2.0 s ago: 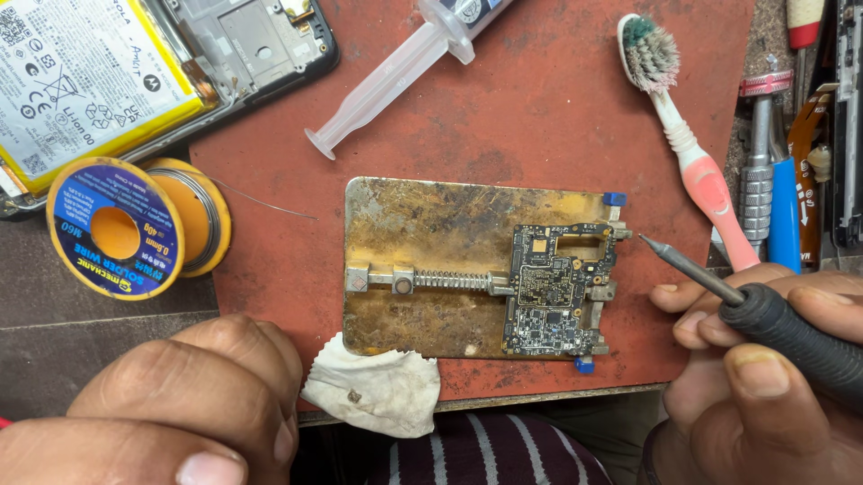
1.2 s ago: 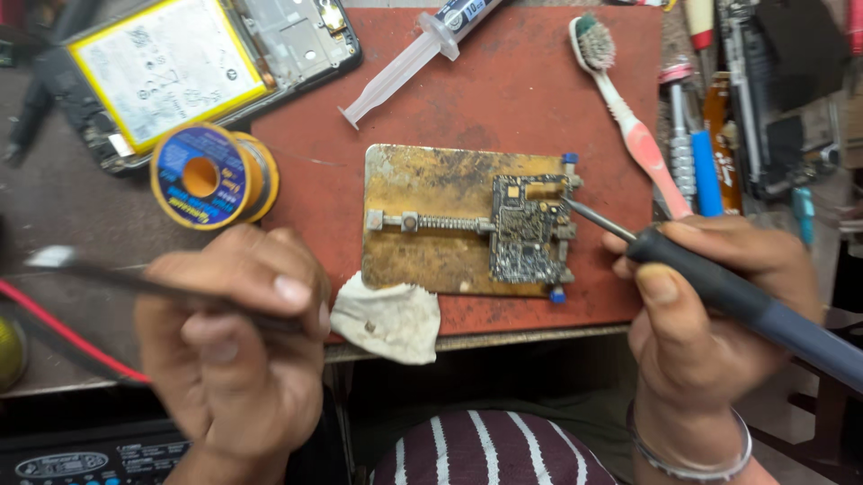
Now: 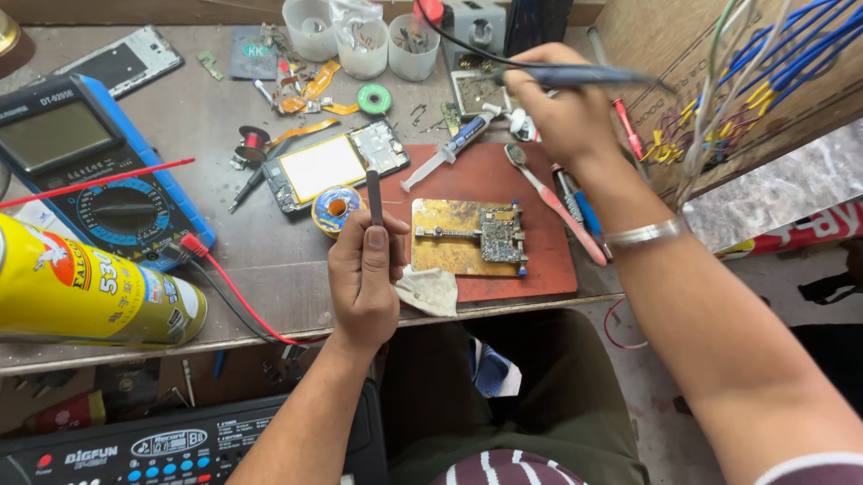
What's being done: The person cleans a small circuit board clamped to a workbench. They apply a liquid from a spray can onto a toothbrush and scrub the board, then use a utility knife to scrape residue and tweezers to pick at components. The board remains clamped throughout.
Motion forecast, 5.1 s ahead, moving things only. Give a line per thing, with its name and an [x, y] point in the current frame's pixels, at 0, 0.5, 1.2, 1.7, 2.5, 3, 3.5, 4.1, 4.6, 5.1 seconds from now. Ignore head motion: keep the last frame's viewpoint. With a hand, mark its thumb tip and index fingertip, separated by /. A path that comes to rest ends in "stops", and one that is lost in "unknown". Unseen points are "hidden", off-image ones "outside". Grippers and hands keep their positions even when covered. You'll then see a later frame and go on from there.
blue-grey soldering iron: [573, 75] [616, 305] [609, 306] stops
metal tweezers: [375, 205] [377, 246] [343, 267] [345, 265] stops
left hand: [376, 229]/[402, 237] [379, 250]/[406, 255] [375, 277]/[392, 269] stops
right hand: [508, 80]/[513, 66] [548, 274]/[557, 260] [549, 281]/[562, 273] stops

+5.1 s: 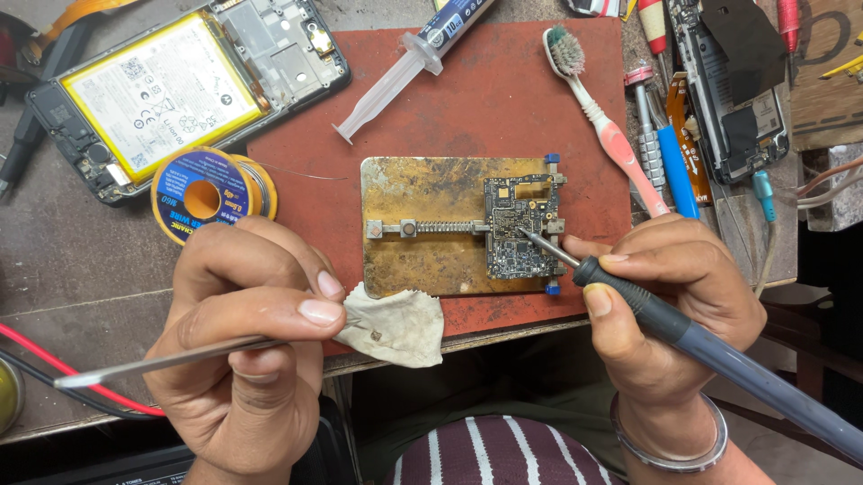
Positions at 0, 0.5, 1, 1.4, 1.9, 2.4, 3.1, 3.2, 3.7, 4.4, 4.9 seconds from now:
blue-grey soldering iron: [692, 335] [740, 306] [744, 192] [729, 172] [719, 172] stops
metal tweezers: [205, 352] [230, 321] [264, 290] [260, 299] [260, 304] [255, 309] stops
left hand: [265, 374]/[318, 312] [280, 342]/[321, 287] [319, 297]/[325, 268] [328, 301]/[335, 278] stops
right hand: [596, 276]/[615, 259] [665, 265]/[672, 239] [627, 192]/[621, 163] [629, 194]/[615, 181] [612, 191]/[610, 189] [610, 191]/[610, 188] [609, 194]/[609, 180] [608, 192]/[607, 183] [615, 196]/[612, 180] [617, 195]/[613, 182] [612, 193]/[610, 186]

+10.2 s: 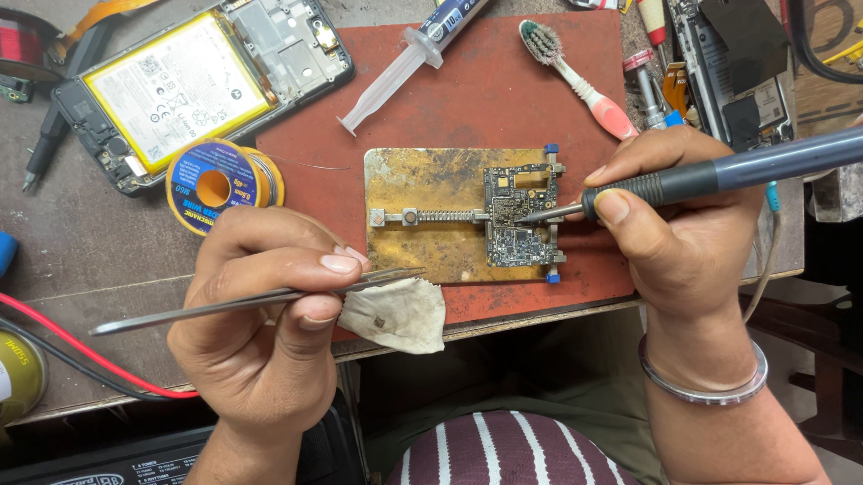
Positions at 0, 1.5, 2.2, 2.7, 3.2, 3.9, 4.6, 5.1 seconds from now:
blue-grey soldering iron: [715, 175] [718, 173] [718, 173] [716, 173] [724, 172] [798, 187] [841, 274] outside
metal tweezers: [259, 299] [261, 300] [261, 300] [260, 300] [265, 279] [272, 254] [301, 194] [219, 168]
right hand: [605, 195]/[608, 180] [614, 195]/[614, 185] [615, 193]/[613, 181] [613, 196]/[611, 182] [627, 192]/[619, 183] [621, 162]/[617, 152] [586, 115]/[608, 79] [639, 32]/outside

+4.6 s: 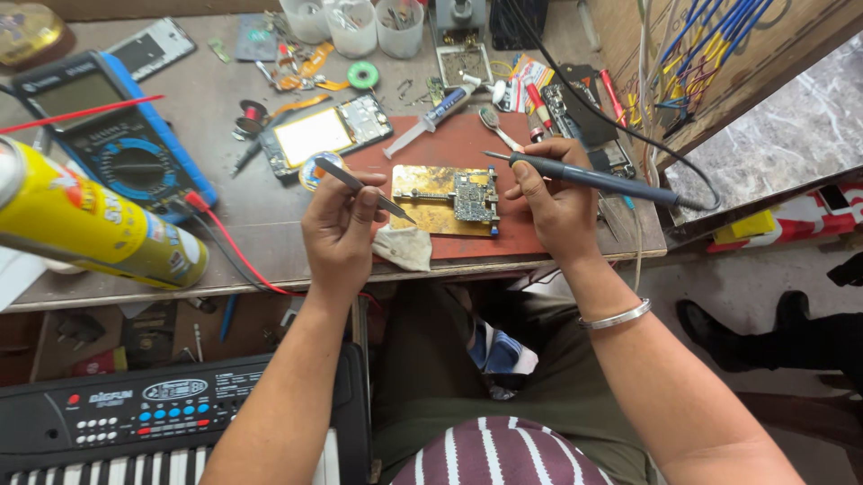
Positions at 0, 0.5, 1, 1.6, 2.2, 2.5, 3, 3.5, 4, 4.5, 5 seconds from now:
blue-grey soldering iron: [587, 176] [583, 147] [565, 9] outside outside stops
metal tweezers: [364, 190] [326, 177] [329, 178] [333, 182] [325, 186] [319, 181] [71, 293] outside outside outside outside
pink and white toothbrush: [516, 147] [516, 147] [516, 147] [516, 147] [525, 149] [528, 143] [492, 191] [317, 174] [285, 162] stops
left hand: [372, 192]/[377, 183] [332, 174]/[346, 166] [330, 168]/[341, 157] [338, 172]/[348, 160] [327, 180]/[338, 167] [324, 174]/[338, 168] [113, 269]/[118, 268] [37, 124]/outside [67, 123]/outside [61, 118]/outside [60, 121]/outside
right hand: [519, 165]/[531, 150] [522, 115]/[526, 88] outside outside [520, 168]/[527, 153] [527, 150]/[531, 132] [503, 185]/[487, 165] [326, 162]/[316, 146] [309, 154]/[298, 139] [300, 152]/[289, 134] [297, 150]/[290, 132]

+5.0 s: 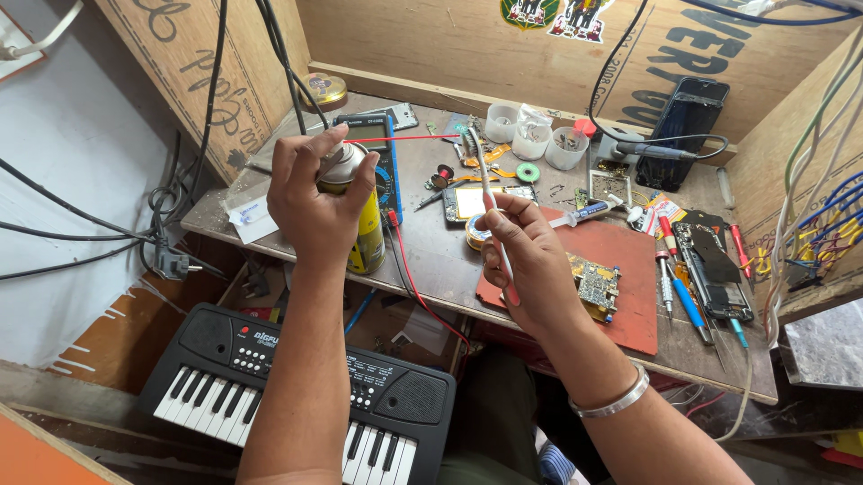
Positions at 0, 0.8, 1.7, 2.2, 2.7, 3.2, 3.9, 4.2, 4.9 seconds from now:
metal tweezers: [263, 170] [367, 223] [521, 269] stops
pink and white toothbrush: [494, 216] [679, 313] [650, 310] [659, 305] [661, 311] [658, 314] stops
left hand: [379, 156]/[344, 132] [414, 244]/[386, 218] [524, 272]/[551, 264] stops
right hand: [496, 213]/[489, 202] [681, 336]/[681, 310] [662, 328]/[660, 312] [665, 325]/[664, 310] [663, 328]/[663, 312] [658, 330]/[661, 314] [658, 330]/[660, 315] stops

